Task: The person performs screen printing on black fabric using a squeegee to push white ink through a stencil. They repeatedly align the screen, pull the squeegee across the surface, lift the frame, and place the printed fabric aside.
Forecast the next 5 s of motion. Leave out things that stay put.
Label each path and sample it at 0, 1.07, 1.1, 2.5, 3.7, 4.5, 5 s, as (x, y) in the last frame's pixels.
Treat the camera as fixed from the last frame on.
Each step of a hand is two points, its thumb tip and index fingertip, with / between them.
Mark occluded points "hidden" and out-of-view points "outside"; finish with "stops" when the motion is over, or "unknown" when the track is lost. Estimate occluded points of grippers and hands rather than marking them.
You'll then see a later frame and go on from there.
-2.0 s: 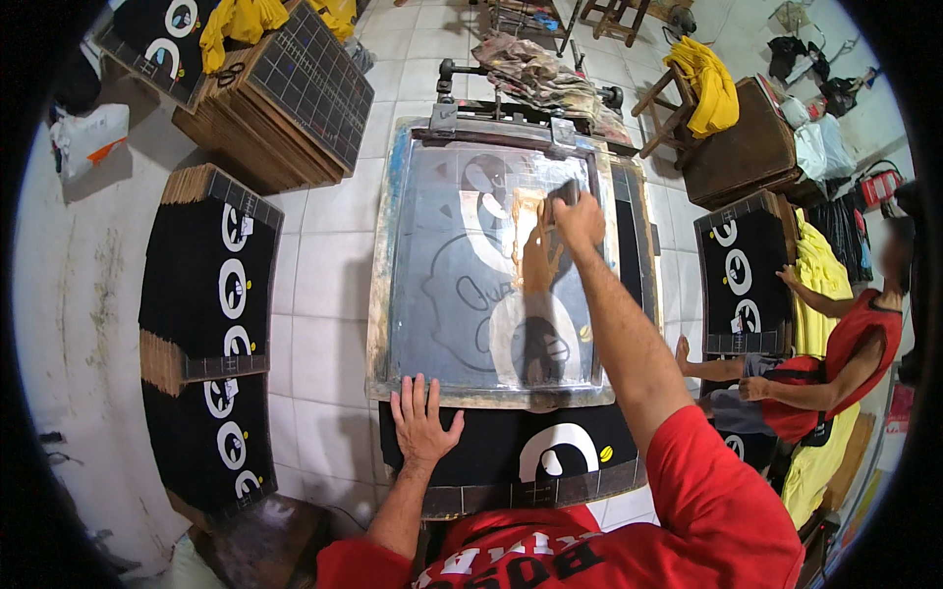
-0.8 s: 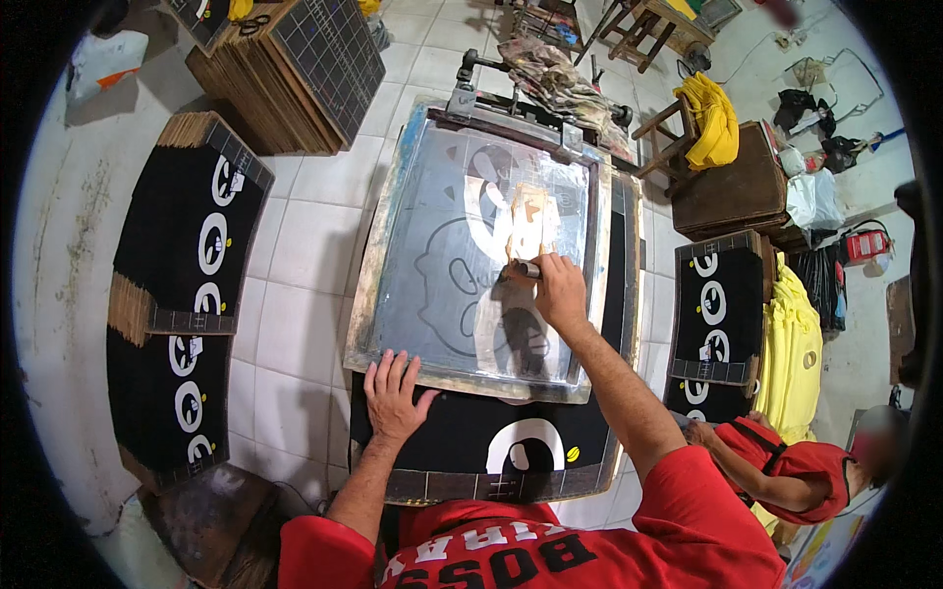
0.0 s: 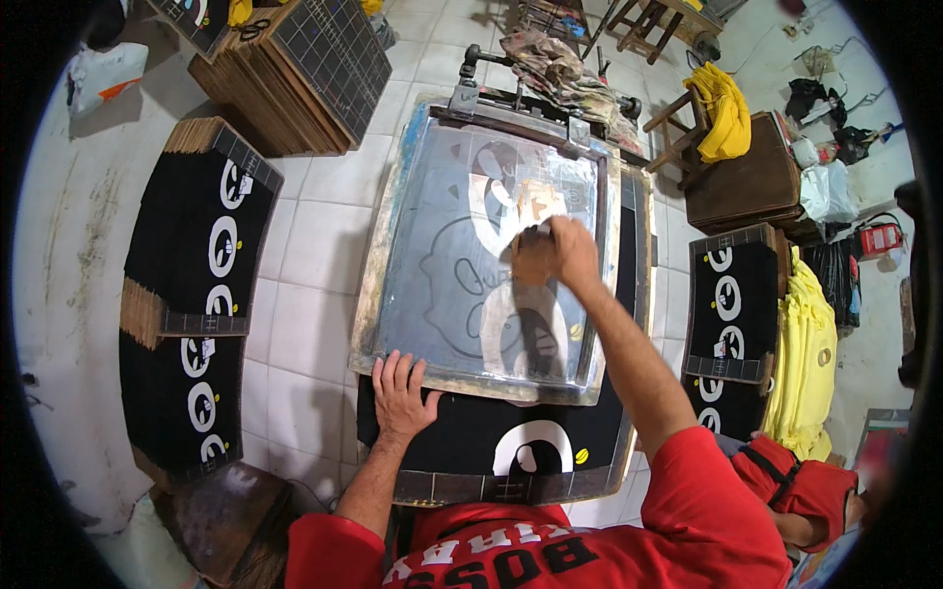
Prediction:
small squeegee: (536, 236) (540, 193) (536, 206) (795, 38) outside (795, 25) (793, 18)
hinged printing screen frame: (489, 253) (486, 251) (485, 250) (621, 47) (568, 30) (548, 37) (561, 37)
board with black printed fabric: hidden hidden hidden (367, 385) (181, 420) (526, 401) (524, 391)
left hand: (436, 389)/(421, 361) (439, 390)/(423, 366) (439, 390)/(423, 366) (376, 464)/(372, 458) (186, 526)/(202, 535) (391, 449)/(354, 432) (394, 438)/(353, 424)
right hand: (548, 241)/(549, 226) (551, 198)/(548, 183) (551, 211)/(546, 196) (800, 42)/(812, 28) (773, 20)/outside (804, 38)/(807, 20) (801, 39)/(805, 8)

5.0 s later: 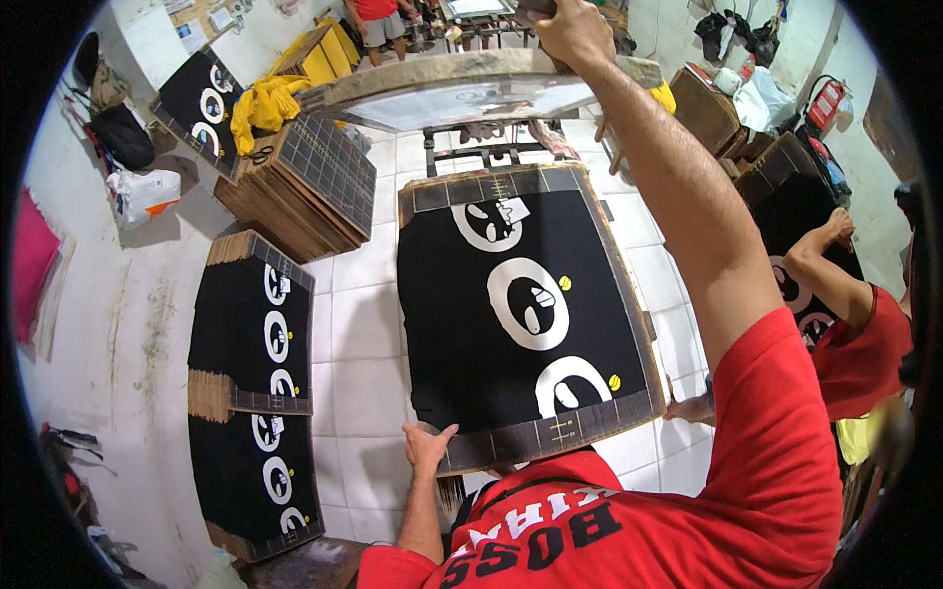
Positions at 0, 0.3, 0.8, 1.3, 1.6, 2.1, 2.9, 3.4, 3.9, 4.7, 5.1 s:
small squeegee: (536, 9) (547, 76) (528, 239) (502, 206) (512, 228) (511, 254) (511, 211) (512, 241) (546, 170) (553, 4) (557, 15)
hinged printing screen frame: (469, 94) (482, 145) (491, 253) (485, 256) (485, 256) (485, 256) (481, 253) (481, 253) (482, 198) (497, 78) (493, 81)
board with black printed fabric: hidden hidden hidden hidden hidden hidden hidden hidden hidden (448, 469) (433, 419)
left hand: (454, 426)/(417, 426) (449, 394)/(410, 386) (434, 348)/(425, 354) (482, 375)/(453, 346) (479, 377)/(454, 347) (477, 375)/(455, 345) (470, 360)/(456, 340) (471, 359)/(455, 341) (446, 261)/(416, 236) (444, 479)/(443, 479) (427, 477)/(429, 480)
right hand: (542, 17)/outside (558, 88)/(559, 72) (541, 246)/(536, 233) (513, 209)/(508, 203) (520, 229)/(518, 221) (528, 245)/(521, 237) (516, 218)/(515, 204) (530, 248)/(518, 233) (571, 194)/(562, 171) (554, 5)/outside (545, 16)/outside

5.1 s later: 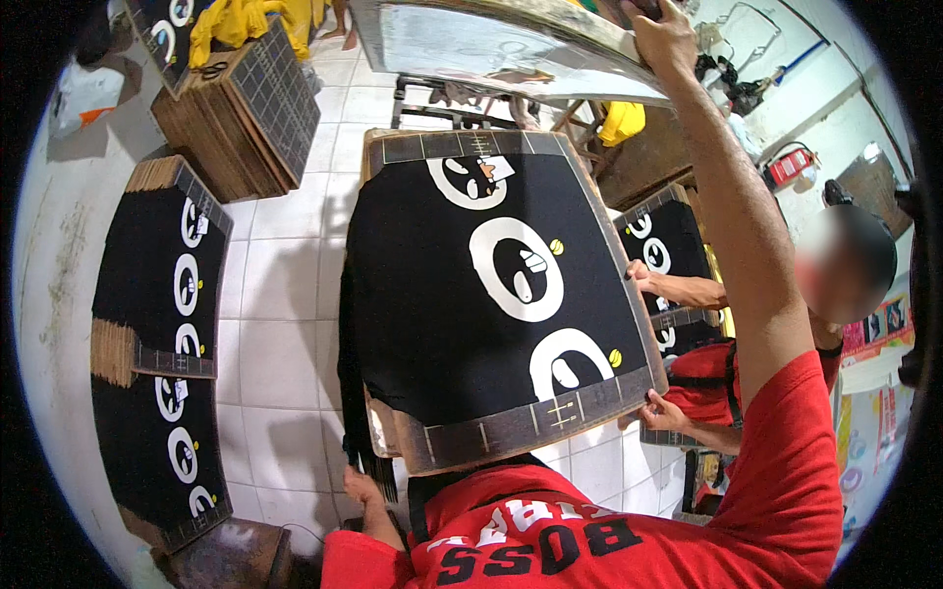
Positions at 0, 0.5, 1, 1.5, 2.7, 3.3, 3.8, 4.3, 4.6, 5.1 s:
small squeegee: (639, 9) hidden hidden hidden hidden (596, 125) (491, 211) (480, 193) (481, 176) (482, 229)
hinged printing screen frame: (508, 44) (483, 38) (516, 39) (489, 51) (433, 39) (484, 148) (455, 220) stops
board with black printed fabric: (358, 398) (293, 361) (154, 397) (437, 315) (483, 293) (506, 300) stops
left hand: (351, 463)/(353, 467) (196, 469)/(193, 473) unknown
right hand: (631, 4)/outside outside outside outside outside (599, 149)/(611, 134) (506, 216)/(503, 205) (493, 197)/(490, 188) (490, 180)/(491, 172) (503, 234)/(497, 223)

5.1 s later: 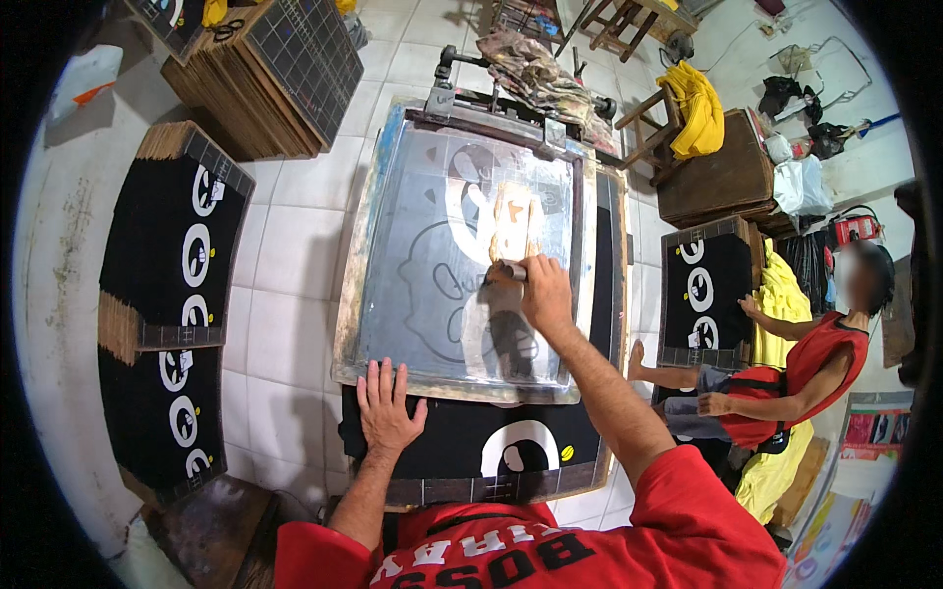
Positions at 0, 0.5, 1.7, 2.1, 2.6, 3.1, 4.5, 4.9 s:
small squeegee: (507, 272) (520, 255) (618, 326) hidden hidden hidden outside (785, 24)
hinged printing screen frame: (466, 250) (468, 253) (505, 244) (529, 62) (613, 61) (595, 66) (582, 21) (582, 40)
board with black printed fabric: hidden hidden hidden hidden (362, 462) (354, 435) (152, 403) (376, 359)
left hand: (420, 400)/(401, 365) (418, 397)/(405, 375) (439, 402)/(407, 355) (275, 353)/(287, 354) (357, 468)/(359, 461) (353, 461)/(351, 454) outside (261, 480)/(265, 474)
right hand: (530, 283)/(526, 269) (530, 262)/(530, 248) (625, 374)/(638, 343) (807, 124)/(820, 100) (811, 37)/(825, 32) (799, 50)/(813, 39) outside (771, 15)/(793, 36)

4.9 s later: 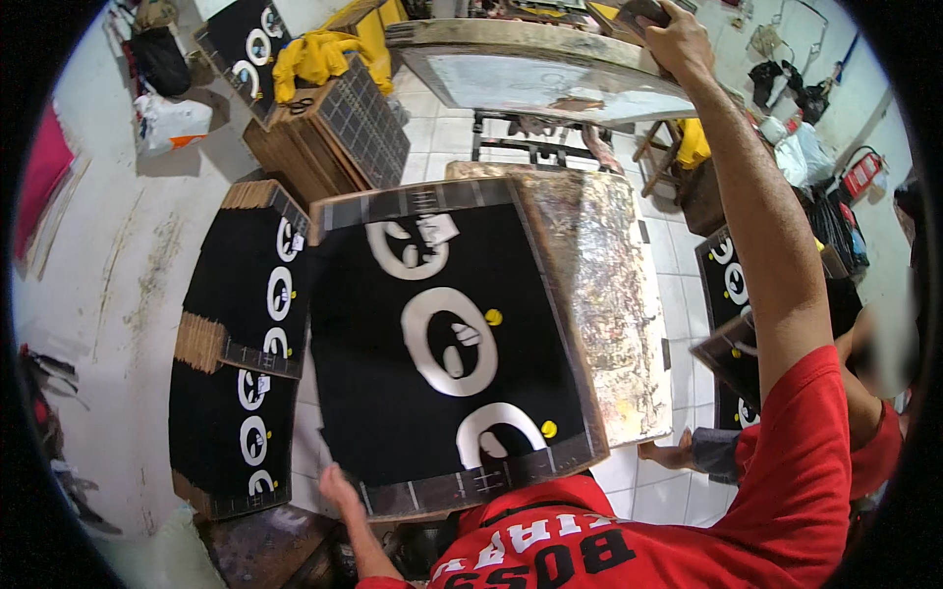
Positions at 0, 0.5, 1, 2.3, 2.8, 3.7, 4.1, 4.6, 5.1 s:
small squeegee: (642, 13) hidden hidden (557, 214) (549, 251) (547, 253) (562, 273) hidden hidden
hinged printing screen frame: (545, 77) (545, 68) (549, 70) (520, 255) (520, 255) (520, 255) (525, 253) (518, 147) (514, 80)
board with black printed fabric: (759, 324) (759, 324) (759, 324) (759, 324) (759, 324) (759, 324) (759, 324) (759, 324) (695, 303)
board with black printed fabric: (449, 346) (543, 328) (544, 323) (537, 385) stops
left hand: (332, 465)/(337, 463) (447, 430)/(420, 423) (442, 428)/(412, 422) (496, 364)/(465, 337) (502, 374)/(479, 344) (501, 371)/(481, 340) (502, 357)/(483, 337) (553, 298)/(541, 285) (647, 337)/(656, 333)
right hand: (627, 14)/(656, 16) (633, 8)/(646, 1) outside (569, 219)/(564, 209) (563, 249)/(559, 239) (563, 255)/(557, 247) (581, 299)/(572, 272) (662, 101)/(666, 81) (650, 16)/outside

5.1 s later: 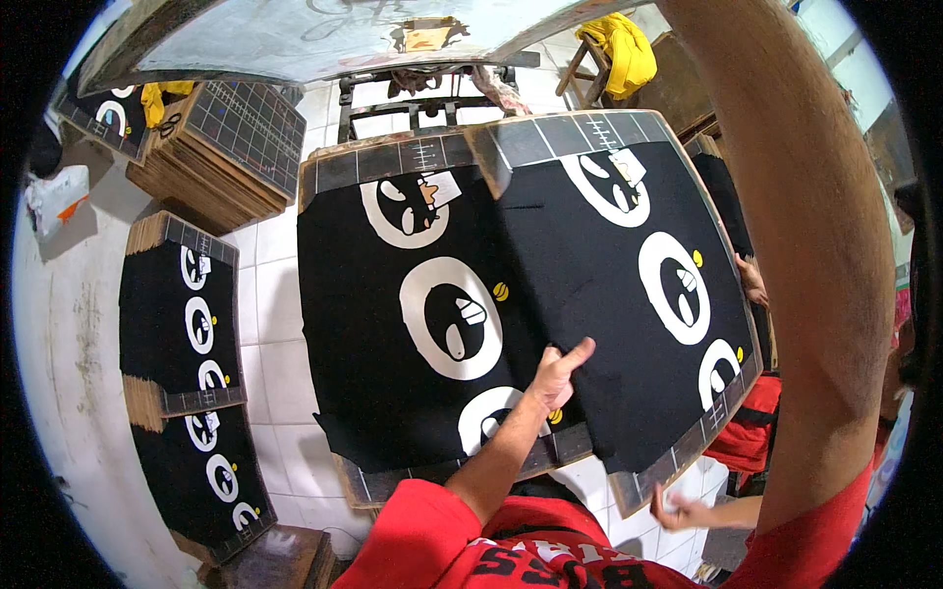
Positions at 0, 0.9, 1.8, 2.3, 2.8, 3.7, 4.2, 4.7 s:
small squeegee: hidden hidden hidden hidden hidden hidden (490, 24) (491, 341)
hinged printing screen frame: (354, 32) (422, 20) (450, 18) (406, 27) (351, 10) (366, 88) (381, 152) (412, 248)
board with black printed fabric: (641, 294) (469, 365) (390, 400) (409, 382) (437, 340) (441, 324) (392, 377) (392, 377)
left hand: (577, 342)/(592, 327) (390, 423)/(392, 393) (309, 413)/(305, 385) (340, 497)/(328, 489) (349, 471)/(336, 467) (360, 459)/(329, 463) (267, 375)/(271, 336) (337, 378)/(362, 382)

